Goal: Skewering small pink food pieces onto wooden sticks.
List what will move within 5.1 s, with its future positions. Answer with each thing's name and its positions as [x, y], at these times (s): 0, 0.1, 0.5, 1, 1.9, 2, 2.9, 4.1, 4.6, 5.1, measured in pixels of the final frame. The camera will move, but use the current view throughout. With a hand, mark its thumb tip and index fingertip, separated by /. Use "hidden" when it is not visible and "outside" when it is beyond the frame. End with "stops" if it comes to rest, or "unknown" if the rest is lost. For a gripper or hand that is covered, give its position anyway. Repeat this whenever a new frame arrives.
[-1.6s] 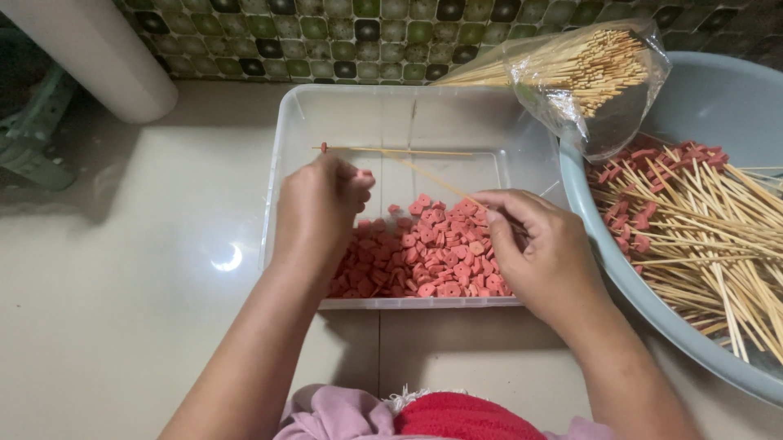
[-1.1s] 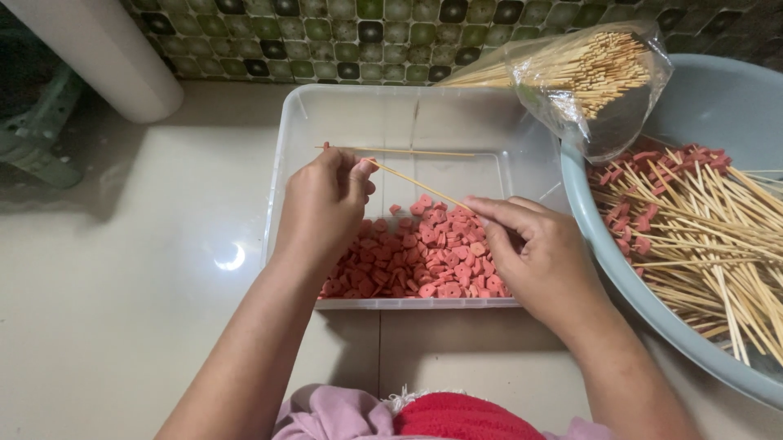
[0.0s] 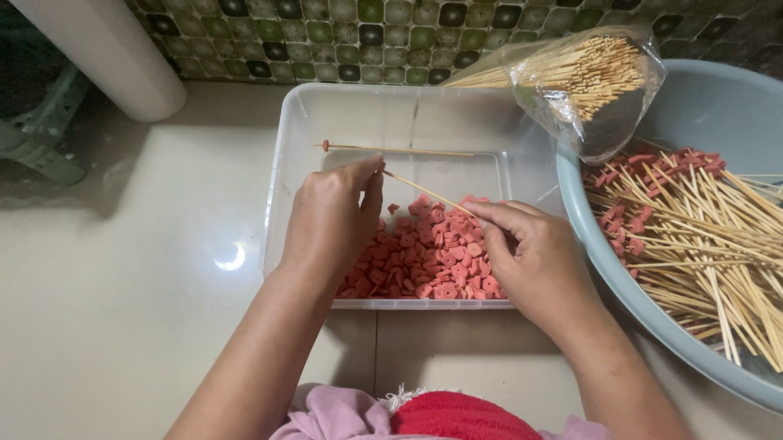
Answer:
wooden skewer: [440, 199] [439, 201] [439, 215] [426, 218] [406, 159] [407, 158] [395, 157] [391, 155] [386, 157] [402, 166]
pink food slice: [380, 166] [380, 172] [378, 191] hidden hidden hidden hidden hidden hidden hidden
left hand: [373, 179]/[379, 167] [372, 180]/[380, 170] [388, 204]/[387, 170] [380, 213]/[383, 208] [342, 157]/[347, 159] [342, 160]/[346, 164] [344, 155]/[347, 148] [335, 168]/[345, 172] [340, 169]/[348, 166] [414, 151]/[418, 145]
right hand: [487, 218]/[463, 206] [486, 220]/[464, 208] [480, 234]/[457, 223] [477, 224]/[470, 204] [480, 218]/[474, 201] [480, 218]/[474, 202] [477, 221]/[468, 206] [592, 98]/[586, 104] [683, 92]/[686, 47] unknown

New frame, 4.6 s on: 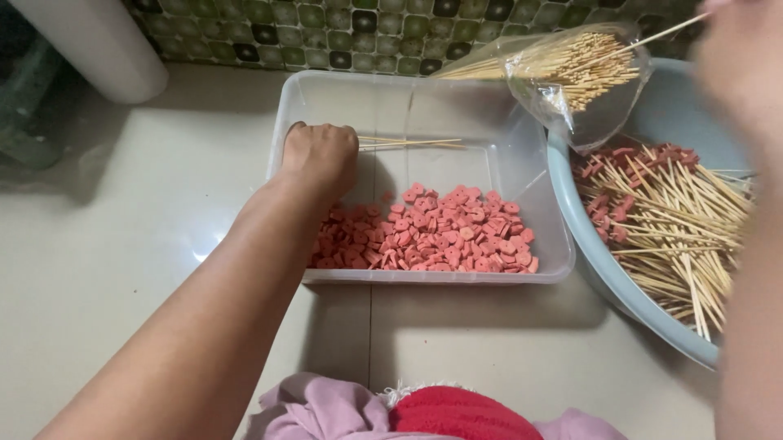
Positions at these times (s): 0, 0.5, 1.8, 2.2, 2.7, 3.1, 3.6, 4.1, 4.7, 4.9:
wooden skewer: [387, 145] [424, 149] stops
wooden skewer: [630, 48] hidden [443, 173] [443, 169] [445, 171] [444, 171] [445, 175] [447, 177] [446, 164] [440, 165]
left hand: [334, 158]/[341, 156] [415, 140]/[419, 134] [362, 238]/[368, 228] [363, 229]/[373, 224] [397, 252]/[385, 238] [394, 256]/[385, 243] [387, 243]/[391, 214] [385, 223]/[385, 219] [391, 218]/[402, 214] [376, 180]/[377, 178]

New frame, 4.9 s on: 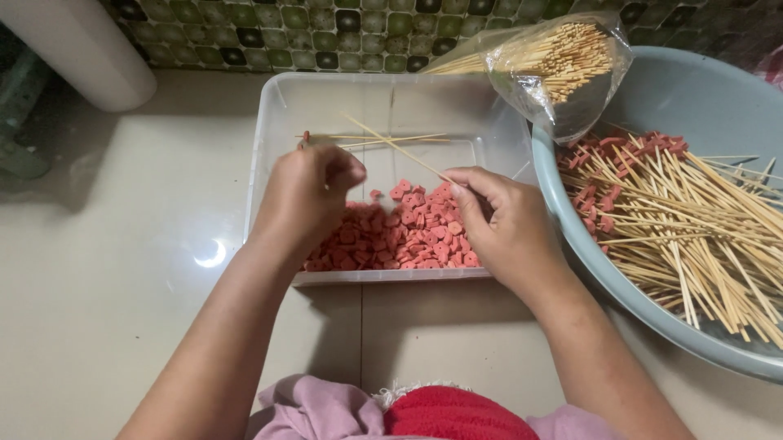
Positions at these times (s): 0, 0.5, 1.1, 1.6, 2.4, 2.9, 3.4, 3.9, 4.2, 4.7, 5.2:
wooden skewer: [416, 159] [394, 169] [403, 165] [402, 166] [404, 167] [409, 170] [410, 180] [392, 143] [379, 150] stops
pink food slice: [356, 175] [336, 136] [330, 129] [333, 135] [338, 140] [339, 145] hidden hidden hidden hidden [306, 135]
left hand: [356, 176]/[358, 175] [335, 139]/[337, 136] [327, 133]/[330, 130] [328, 141]/[329, 126] [331, 148]/[337, 134] [343, 159]/[343, 138] [368, 179]/[371, 167] [336, 144]/[335, 144] [325, 137]/[321, 138] [370, 168]/[353, 156] [389, 229]/[386, 226]
right hand: [462, 186]/[441, 183] [449, 190]/[428, 184] [451, 189]/[432, 181] [450, 192]/[433, 183] [452, 194]/[435, 183] [451, 193]/[435, 184] [452, 197]/[436, 189] [452, 194]/[459, 158] [448, 197]/[450, 170] [453, 190]/[447, 168] [545, 78]/[535, 72]

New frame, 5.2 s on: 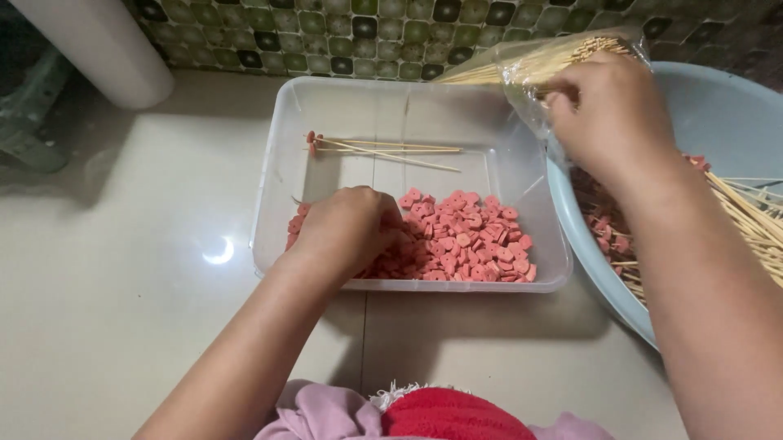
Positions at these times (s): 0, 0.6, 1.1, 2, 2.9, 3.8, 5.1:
wooden skewer: hidden [529, 65] [666, 26] [500, 230] [417, 180] [424, 180] [383, 174]
pink food slice: hidden hidden hidden [393, 173] [344, 131] [354, 136] hidden
left hand: [397, 238]/[394, 234] [390, 234]/[405, 235] [395, 211]/[404, 217] [397, 174]/[395, 177] [342, 132]/[345, 121] [354, 142]/[356, 132] [350, 171]/[347, 171]
right hand: [563, 92]/[553, 85] [579, 57]/[574, 64] outside/[772, 37] [520, 235]/[507, 224] [481, 221]/[440, 182] [485, 219]/[445, 185] [465, 211]/[457, 190]

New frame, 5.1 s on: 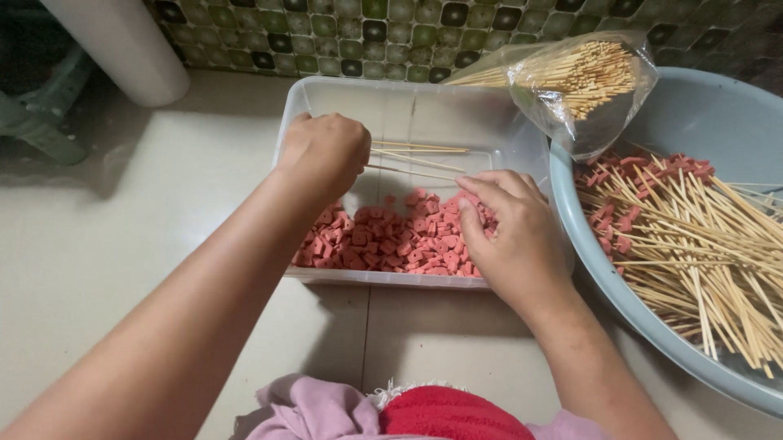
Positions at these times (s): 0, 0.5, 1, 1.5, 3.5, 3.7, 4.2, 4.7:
wooden skewer: [387, 169] [394, 149] stops
wooden skewer: hidden hidden hidden hidden [617, 93] [527, 152] [450, 198] [411, 189]
left hand: [355, 166]/[352, 166] [342, 150]/[343, 147] [407, 222]/[383, 219] [360, 219]/[379, 217] [350, 204]/[384, 194] [359, 173]/[373, 172] [360, 178]/[379, 175] [347, 171]/[336, 140]
right hand: [465, 203]/[458, 182] [467, 205]/[458, 186] [597, 108]/[568, 97] [549, 106]/[557, 111] outside/[743, 68] [631, 140]/[649, 144] [517, 226]/[516, 222] [474, 223]/[438, 191]

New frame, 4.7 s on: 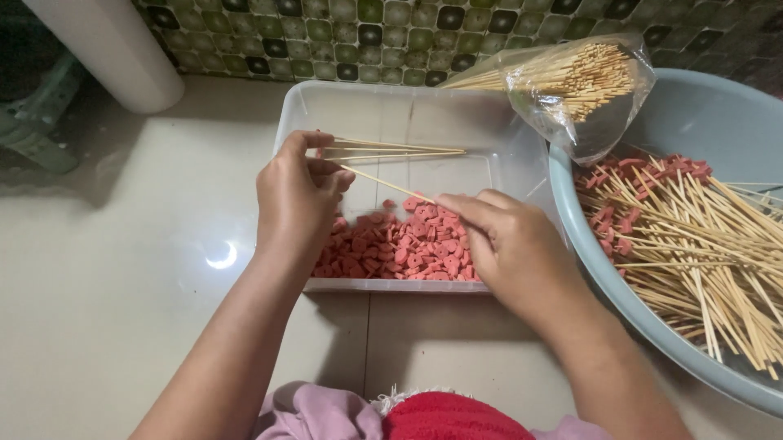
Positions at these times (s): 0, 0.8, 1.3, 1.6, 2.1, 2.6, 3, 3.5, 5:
wooden skewer: [410, 193] [409, 184] [407, 183] [411, 184] [413, 184] [417, 192] [424, 198] [427, 206] [398, 161]
pink food slice: hidden [326, 145] [318, 134] [328, 142] [345, 148] [348, 155] [352, 162] hidden hidden
left hand: [345, 176]/[333, 145] [333, 143]/[303, 114] [324, 136]/[296, 110] [337, 142]/[308, 116] [335, 158]/[339, 122] [336, 161]/[350, 138] [348, 168]/[357, 146] [365, 189]/[374, 170] [349, 157]/[338, 154]
right hand: [474, 227]/[437, 194] [480, 228]/[443, 193] [482, 229]/[443, 192] [483, 227]/[446, 191] [483, 225]/[447, 192] [477, 224]/[452, 201] [462, 220]/[448, 211] [466, 223]/[445, 219] [456, 228]/[455, 211]

